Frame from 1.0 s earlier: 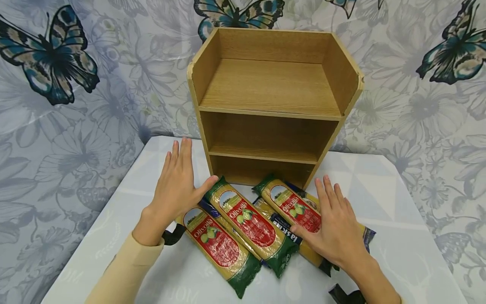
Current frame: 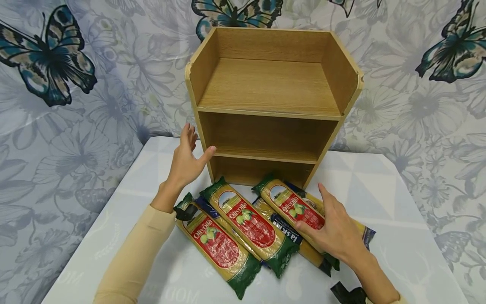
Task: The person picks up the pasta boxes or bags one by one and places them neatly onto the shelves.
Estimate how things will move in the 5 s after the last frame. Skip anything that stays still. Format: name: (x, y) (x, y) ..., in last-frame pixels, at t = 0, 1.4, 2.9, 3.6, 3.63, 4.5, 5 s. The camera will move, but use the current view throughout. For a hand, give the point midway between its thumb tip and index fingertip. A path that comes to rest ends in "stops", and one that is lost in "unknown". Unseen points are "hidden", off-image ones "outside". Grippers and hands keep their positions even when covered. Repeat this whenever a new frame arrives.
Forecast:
green and red Olivoila spaghetti bag: (296, 212) (298, 214) (298, 220) (301, 224) (301, 225) (313, 226) (324, 223)
left hand: (200, 134) (209, 137) stops
right hand: (310, 204) (315, 227) (315, 234) (314, 235) (315, 236) (329, 242) (340, 245)

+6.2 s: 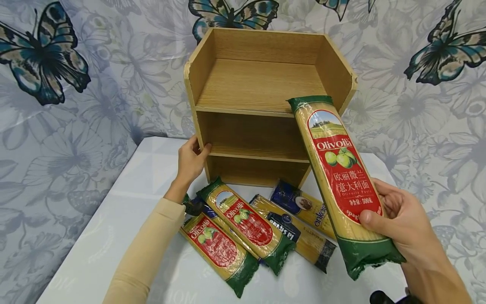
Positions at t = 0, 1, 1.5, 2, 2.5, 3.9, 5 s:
green and red Olivoila spaghetti bag: (343, 173) (333, 143) (329, 130) (324, 119) (322, 113) (321, 109) (317, 99)
right hand: (358, 192) (345, 155) (340, 141) (332, 130) (327, 123) (336, 135) (332, 127)

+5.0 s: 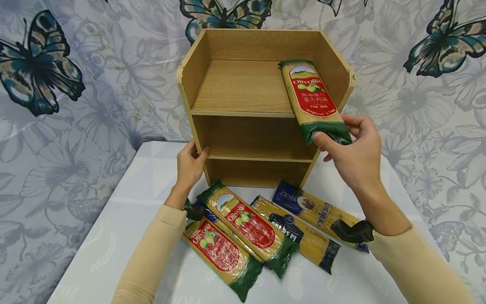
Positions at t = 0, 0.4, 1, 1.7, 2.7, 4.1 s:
green and red Olivoila spaghetti bag: (313, 98) (311, 95) (309, 90) stops
right hand: (330, 126) (328, 122) (325, 116) (327, 115) (329, 121) (287, 178)

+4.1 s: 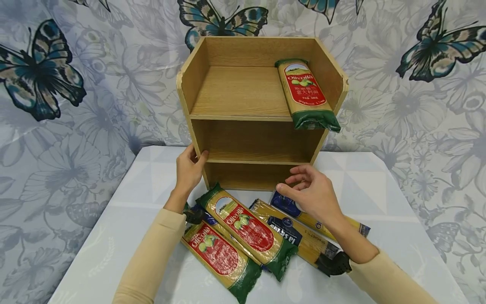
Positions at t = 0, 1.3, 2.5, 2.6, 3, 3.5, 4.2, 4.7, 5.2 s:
right hand: (285, 180) (276, 188) (258, 220) (257, 221) (256, 232) (258, 237) (259, 242) stops

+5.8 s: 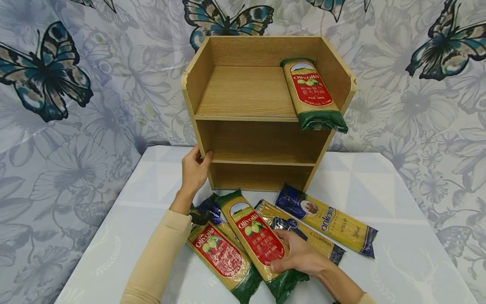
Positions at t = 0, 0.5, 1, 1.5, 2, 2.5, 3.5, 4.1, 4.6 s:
green and red Olivoila spaghetti bag: (259, 239) (261, 243) (268, 238) (275, 230) (283, 208) (287, 181) (280, 138) (278, 125) (278, 131)
right hand: (271, 248) (275, 251) (282, 247) (291, 239) (303, 222) (298, 192) (284, 149) (282, 139) (289, 143)

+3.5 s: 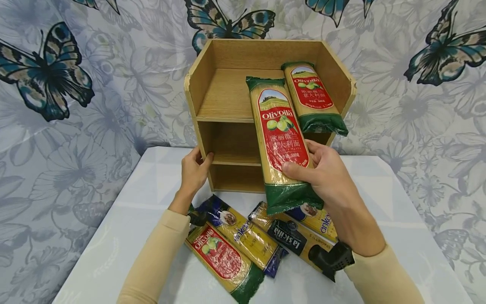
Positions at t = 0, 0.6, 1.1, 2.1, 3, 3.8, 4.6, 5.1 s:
green and red Olivoila spaghetti bag: (282, 139) (280, 126) (280, 132) (274, 118) (273, 101) (272, 95) stops
right hand: (286, 150) (284, 141) (291, 145) (286, 134) (288, 122) (293, 115) (300, 126) (302, 148)

